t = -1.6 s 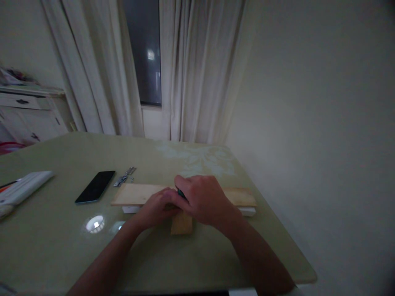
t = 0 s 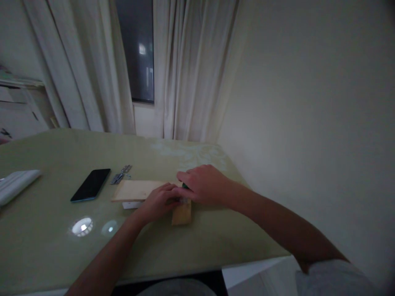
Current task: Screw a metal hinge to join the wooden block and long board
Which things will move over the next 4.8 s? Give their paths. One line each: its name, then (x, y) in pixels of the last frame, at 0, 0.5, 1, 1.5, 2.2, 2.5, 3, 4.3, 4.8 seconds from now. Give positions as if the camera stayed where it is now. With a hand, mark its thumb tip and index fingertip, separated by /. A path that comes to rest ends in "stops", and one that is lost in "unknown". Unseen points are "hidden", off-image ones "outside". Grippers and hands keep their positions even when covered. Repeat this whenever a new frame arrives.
green-handled screwdriver: (185, 187) (187, 188) (187, 195) (186, 193) (185, 193) (186, 193) (183, 189) hidden hidden
left hand: (180, 202)/(182, 199) (181, 202)/(185, 199) (181, 204)/(184, 199) (179, 201)/(181, 200) (178, 204)/(177, 208) stops
right hand: (176, 188)/(184, 185) (180, 194)/(189, 187) (187, 200)/(190, 196) (184, 199)/(187, 191) (176, 197)/(185, 190) (177, 195)/(183, 189) (179, 191)/(179, 187) (176, 189)/(177, 186) (172, 198)/(172, 192)

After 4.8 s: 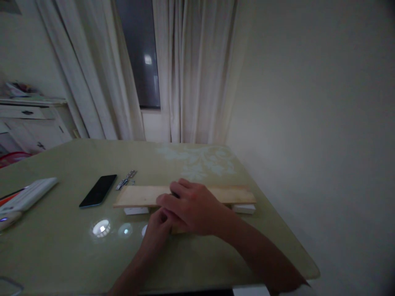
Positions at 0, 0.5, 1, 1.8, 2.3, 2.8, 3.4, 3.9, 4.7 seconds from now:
green-handled screwdriver: hidden hidden (179, 197) hidden hidden (187, 196) (181, 200) (184, 196) (183, 188)
right hand: (167, 207)/(167, 200) (167, 207)/(168, 198) (171, 198)/(175, 193) (178, 203)/(177, 196) (170, 209)/(172, 202) (177, 195)/(186, 191) (181, 197)/(179, 192) (184, 194)/(178, 185) (181, 187)/(180, 177)

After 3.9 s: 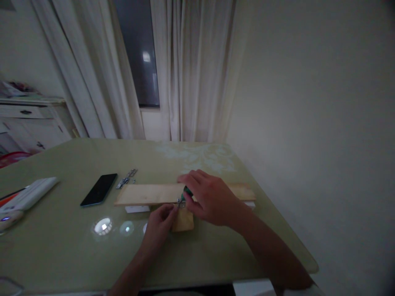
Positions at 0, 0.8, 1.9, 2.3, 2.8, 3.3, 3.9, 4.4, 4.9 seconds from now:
green-handled screwdriver: (185, 194) (183, 186) (185, 188) (188, 188) (194, 186) (195, 188) (191, 192) (186, 197) (185, 197)
right hand: (184, 192)/(179, 184) (181, 185)/(180, 175) (184, 185)/(181, 180) (187, 182)/(187, 180) (193, 180)/(193, 180) (195, 180)/(192, 178) (183, 187)/(189, 184) (179, 193)/(181, 191) (179, 198)/(181, 193)

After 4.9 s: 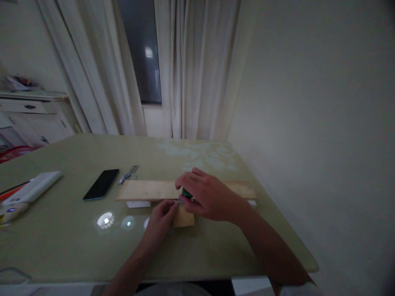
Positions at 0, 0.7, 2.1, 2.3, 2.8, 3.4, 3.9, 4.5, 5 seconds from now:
green-handled screwdriver: (186, 194) (194, 184) (191, 195) (198, 185) (200, 184) (193, 188) (196, 182) (197, 187) (195, 185)
right hand: (180, 195)/(182, 189) (186, 185)/(191, 183) (188, 190)/(189, 185) (194, 173)/(200, 174) (195, 173)/(200, 173) (189, 183)/(190, 181) (189, 179)/(196, 178) (192, 178)/(195, 179) (191, 180)/(190, 176)

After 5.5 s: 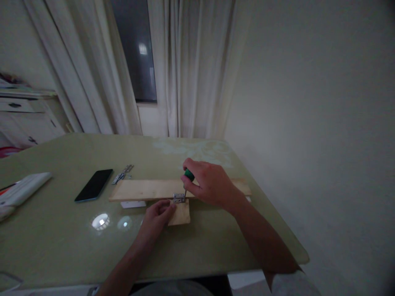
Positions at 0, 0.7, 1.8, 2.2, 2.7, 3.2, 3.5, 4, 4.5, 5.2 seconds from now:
right hand: (183, 177)/(186, 172) (184, 177)/(182, 174) (183, 172)/(191, 172) (183, 171)/(191, 171) (182, 173)/(187, 174) (186, 172)/(187, 173) (185, 170)/(190, 171) (186, 172)/(185, 171) (187, 170)/(184, 165) (183, 164)/(190, 165)

